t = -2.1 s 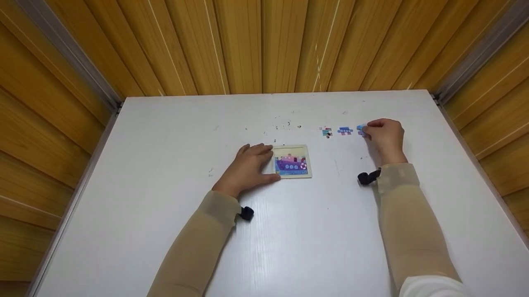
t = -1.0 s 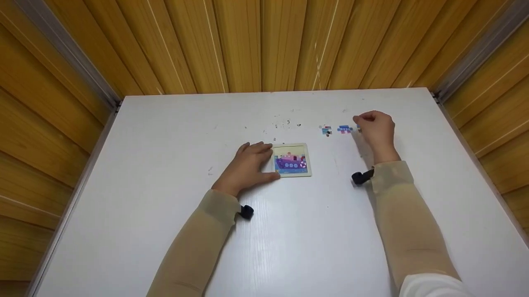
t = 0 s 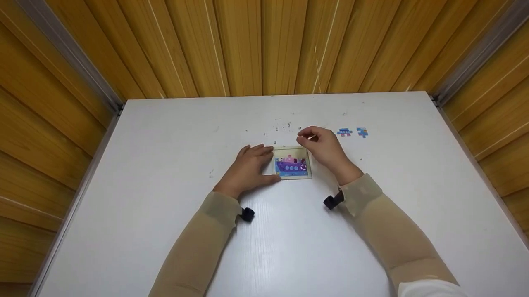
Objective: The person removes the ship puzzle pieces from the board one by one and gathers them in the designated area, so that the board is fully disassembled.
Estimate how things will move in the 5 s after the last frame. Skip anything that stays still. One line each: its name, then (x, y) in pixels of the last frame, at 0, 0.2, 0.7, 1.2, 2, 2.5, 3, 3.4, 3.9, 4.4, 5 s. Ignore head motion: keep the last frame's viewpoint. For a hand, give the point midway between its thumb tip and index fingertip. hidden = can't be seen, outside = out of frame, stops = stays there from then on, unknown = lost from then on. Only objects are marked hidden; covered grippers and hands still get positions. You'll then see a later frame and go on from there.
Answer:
right hand: (302, 140) (295, 144) (287, 157) (286, 163) stops

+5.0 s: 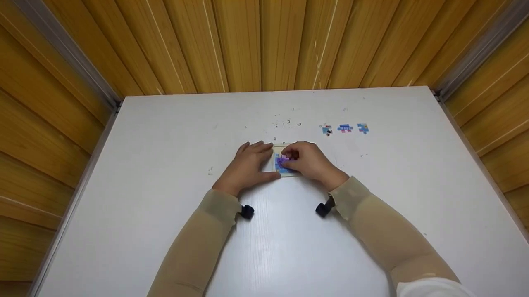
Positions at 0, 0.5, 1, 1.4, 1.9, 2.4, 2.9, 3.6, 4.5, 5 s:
purple and blue ship bow puzzle piece: (282, 160) (283, 160) (285, 155) (293, 150) (313, 146) (330, 141) (335, 145) (333, 150) stops
right hand: (286, 162) (287, 162) (288, 158) (298, 154) (318, 149) (336, 144) (341, 149) (339, 151) (338, 153) (334, 149)

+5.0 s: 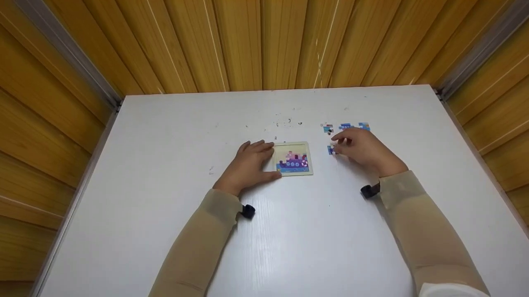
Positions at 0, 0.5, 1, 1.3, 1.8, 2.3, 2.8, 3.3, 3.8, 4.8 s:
right hand: (336, 148) (318, 139) (305, 145) (303, 147) (297, 155) (294, 160) stops

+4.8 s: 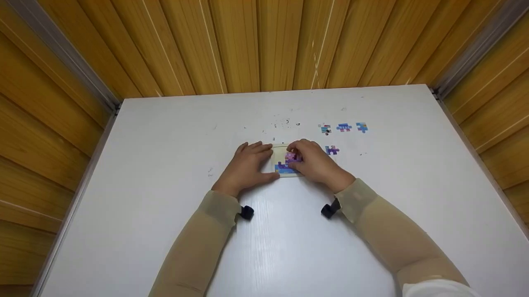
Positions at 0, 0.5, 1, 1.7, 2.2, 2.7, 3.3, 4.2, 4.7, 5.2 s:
pink and purple ship cabin puzzle piece: (291, 158) (291, 157) (291, 158) (291, 156) (289, 154) (295, 143) (320, 135) (343, 134) (347, 136) (348, 143)
right hand: (292, 160) (292, 160) (291, 161) (292, 159) (291, 158) (299, 150) (323, 142) (347, 141) (351, 143) (352, 147)

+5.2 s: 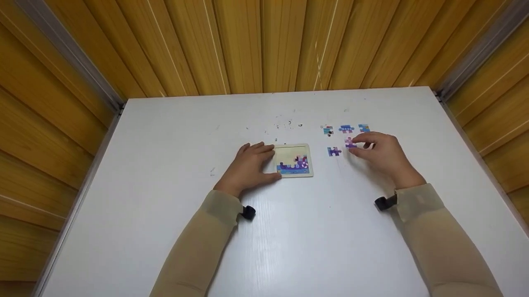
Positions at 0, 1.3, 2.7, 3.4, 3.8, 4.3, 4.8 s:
right hand: (354, 148) (356, 154) (346, 145) (325, 145) (319, 151) (313, 158) (307, 164)

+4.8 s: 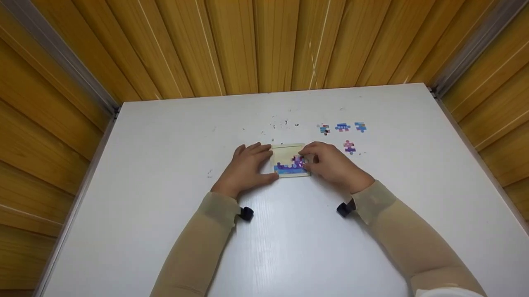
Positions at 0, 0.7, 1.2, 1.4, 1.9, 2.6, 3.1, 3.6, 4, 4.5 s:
purple ship stern puzzle piece: (298, 159) (299, 161) (299, 161) (298, 160) (299, 160) (298, 160) (299, 160) (299, 159) (299, 156) (307, 147)
right hand: (304, 163) (303, 163) (303, 163) (304, 163) (304, 164) (303, 162) (302, 163) (302, 161) (304, 158) (313, 151)

